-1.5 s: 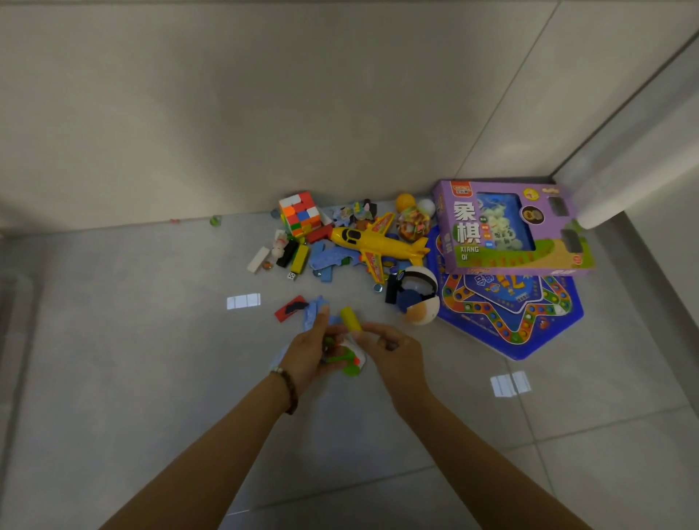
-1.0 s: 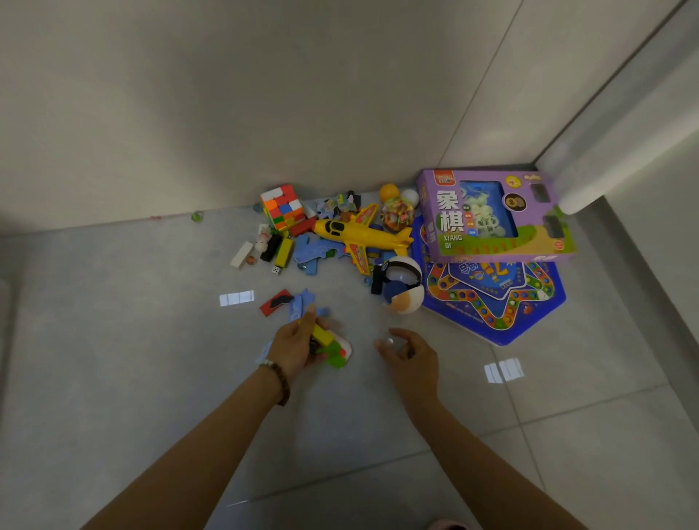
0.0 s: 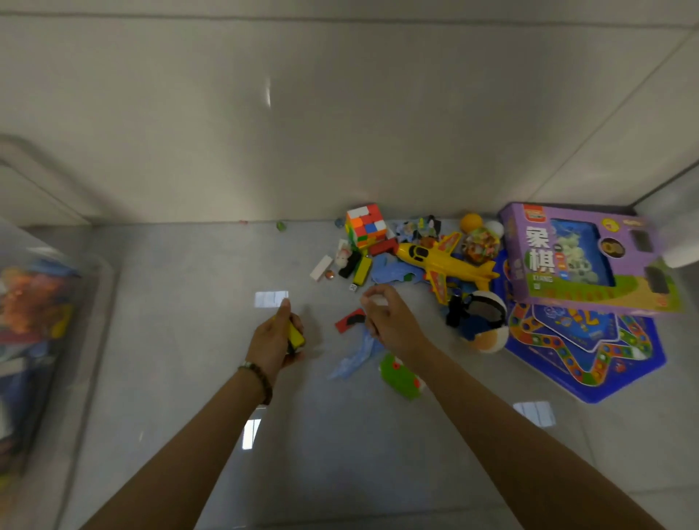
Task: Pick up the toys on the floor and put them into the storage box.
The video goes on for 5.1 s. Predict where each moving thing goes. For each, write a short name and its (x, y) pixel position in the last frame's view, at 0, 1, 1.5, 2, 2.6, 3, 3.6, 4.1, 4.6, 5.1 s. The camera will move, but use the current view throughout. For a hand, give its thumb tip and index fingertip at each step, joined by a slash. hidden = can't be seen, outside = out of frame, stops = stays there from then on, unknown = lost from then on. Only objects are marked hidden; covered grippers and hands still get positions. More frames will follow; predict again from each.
yellow block with small toy bits: (295, 337) (237, 312) (210, 293) (172, 287) hidden hidden hidden hidden hidden hidden
handful of glass marbles: hidden (318, 279) (285, 259) (254, 241) outside hidden hidden hidden hidden hidden
Rubik's cube: (366, 225) (366, 225) (366, 225) (366, 225) (366, 225) (366, 225) (366, 225) (366, 225) (348, 221) (363, 235)
left hand: (286, 298)/(303, 324) (225, 276)/(244, 297) (198, 258)/(215, 282) (157, 248)/(176, 274) outside outside (167, 235)/(185, 245) (304, 233)/(307, 242) (342, 218)/(355, 229) (360, 220)/(349, 225)
right hand: (363, 299)/(364, 300) (309, 253)/(301, 267) (268, 222)/(282, 225) (252, 227)/(243, 232) outside outside (372, 219)/(364, 234) (382, 233)/(381, 239) (367, 223)/(360, 227) (421, 238)/(426, 242)

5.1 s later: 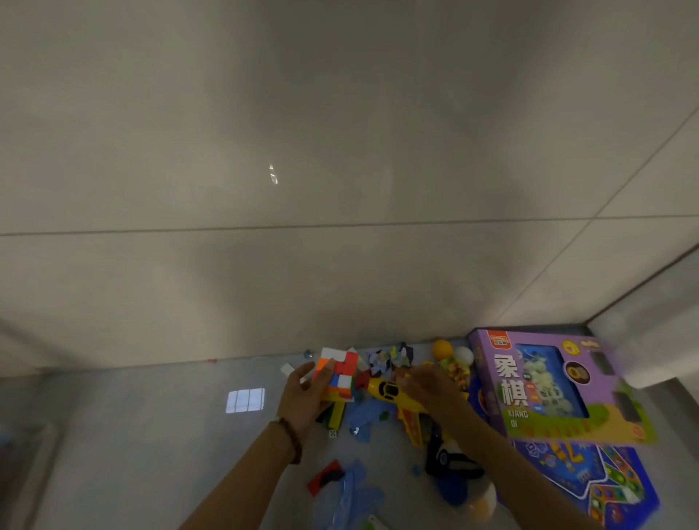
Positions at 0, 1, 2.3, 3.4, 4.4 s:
Rubik's cube: (336, 374) (102, 383) outside hidden hidden
yellow toy airplane: (411, 399) (216, 348) outside hidden hidden
flat light blue toy piece: (368, 414) (368, 414) (368, 414) (368, 414) (294, 408)
left hand: (333, 365)/(322, 365) (67, 375)/(86, 359) (62, 460)/(71, 423) (293, 427)/(285, 425) (274, 396)/(293, 403)
right hand: (395, 382)/(400, 382) (155, 365)/(189, 397) (273, 357)/(278, 365) (387, 406)/(393, 391) (346, 414)/(344, 418)

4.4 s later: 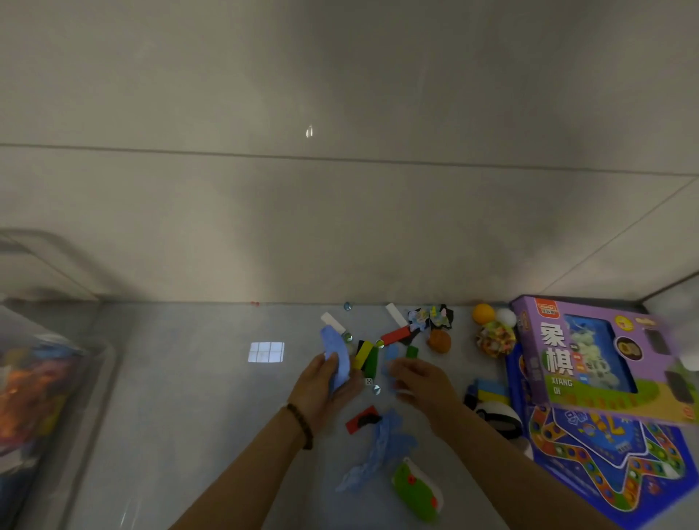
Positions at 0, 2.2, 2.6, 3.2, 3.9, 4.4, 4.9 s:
flat light blue toy piece: (335, 354) hidden hidden (317, 418) (319, 403) (303, 410) (239, 376)
long light blue toy piece: (379, 450) (379, 450) (379, 450) (379, 450) (378, 460) (376, 465) (296, 405)
yellow rectangular block: (363, 354) hidden hidden (317, 426) (317, 403) (301, 413) (238, 377)
red block with black piece: (363, 420) (363, 420) (362, 422) (310, 403) (305, 415) (288, 424) (217, 378)
small white figurine: hidden hidden hidden (326, 451) (311, 445) (298, 453) (239, 417)
right hand: (387, 363)/(384, 367) (359, 358)/(350, 363) (364, 429)/(365, 402) (317, 418)/(327, 404) (373, 450)/(401, 431) (382, 453)/(402, 433) (312, 376)/(324, 353)

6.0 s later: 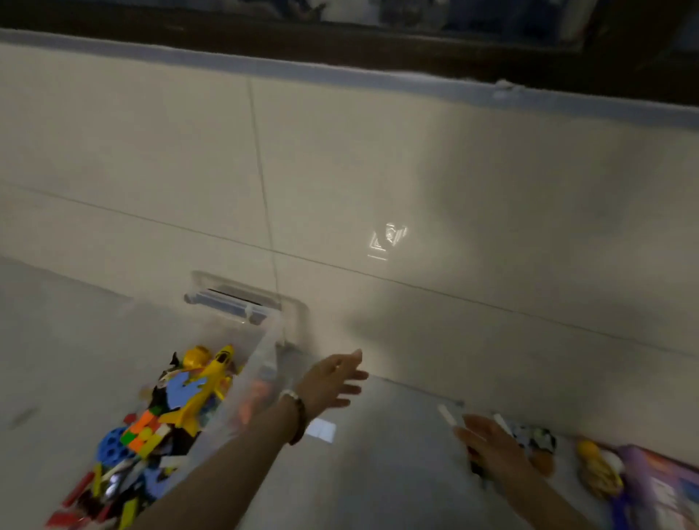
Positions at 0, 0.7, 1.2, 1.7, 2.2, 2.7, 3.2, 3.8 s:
green and white toy: hidden outside outside outside (501, 483) (233, 350) hidden hidden
round white and blue toy with black band: outside outside outside outside (561, 513) (283, 357) (192, 443) hidden
left hand: (359, 351)/(363, 361) outside (531, 527)/(517, 507) (513, 529)/(506, 513) (496, 476)/(491, 459) (232, 346)/(235, 329) (195, 343)/(189, 335) (432, 434)/(413, 419)
right hand: (457, 415)/(459, 421) outside outside/(626, 517) outside (564, 513)/(580, 494) (265, 356)/(283, 338) (313, 357)/(310, 344) (508, 474)/(514, 463)

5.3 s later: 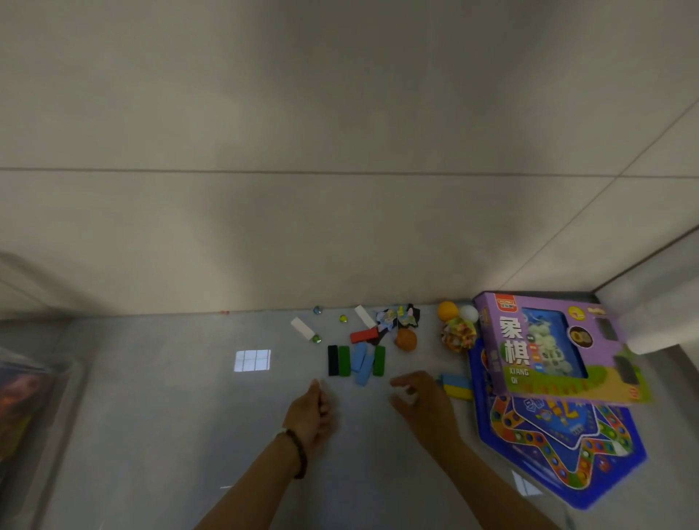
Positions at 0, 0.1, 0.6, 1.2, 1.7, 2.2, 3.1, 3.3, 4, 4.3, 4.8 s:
yellow-green marble: (343, 319) (343, 319) (343, 319) (345, 308) (337, 306) (285, 362) hidden hidden (312, 379) hidden hidden
green marble: (317, 339) (317, 339) (317, 339) (317, 339) (317, 339) hidden hidden hidden (303, 370) hidden hidden
clear marble: hidden hidden hidden hidden hidden (279, 368) hidden hidden (303, 380) hidden hidden
left hand: (316, 378)/(325, 402) (323, 372)/(328, 399) (290, 338)/(312, 345) (274, 322)/(288, 329) (276, 329)/(291, 339) (271, 333)/(294, 337) (250, 331)/(259, 350) (254, 333)/(263, 353) (296, 344)/(322, 351) (334, 379)/(346, 384) (354, 394)/(373, 408)
right hand: (389, 396)/(390, 385) (402, 408)/(399, 401) (360, 321)/(362, 332) (342, 310)/(348, 308) (334, 304)/(332, 309) (298, 315)/(283, 320) (317, 308)/(320, 315) (312, 308)/(326, 308) (327, 314)/(305, 327) (439, 387)/(435, 384) (410, 397)/(411, 412)

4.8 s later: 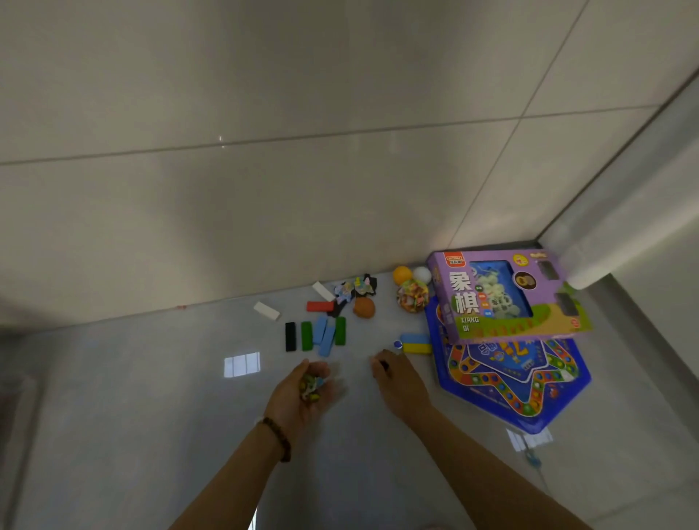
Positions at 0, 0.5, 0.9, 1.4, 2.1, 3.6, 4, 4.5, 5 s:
black rectangular block: (383, 365) (321, 375) (324, 377) (335, 377) (313, 382) hidden hidden hidden hidden
blue and yellow block pair: (415, 343) (415, 343) (415, 343) (415, 343) (358, 349) hidden hidden hidden hidden
row of black, green and blue blocks: (316, 334) (316, 334) (316, 334) (316, 334) (316, 334) (316, 334) (316, 334) (319, 338) (329, 347)
left hand: (310, 361)/(328, 371) (317, 347)/(341, 355) (317, 348)/(344, 357) (329, 351)/(354, 359) (307, 355)/(334, 360) (127, 319)/(142, 312) (273, 331)/(280, 339) (297, 333)/(299, 333) (312, 336)/(314, 333)
right hand: (371, 359)/(372, 373) (403, 351)/(406, 337) (399, 348)/(397, 338) (366, 351)/(371, 340) (349, 354)/(362, 329) (266, 303)/(267, 322) (345, 332)/(350, 330) (335, 330)/(336, 329) (335, 341)/(342, 338)

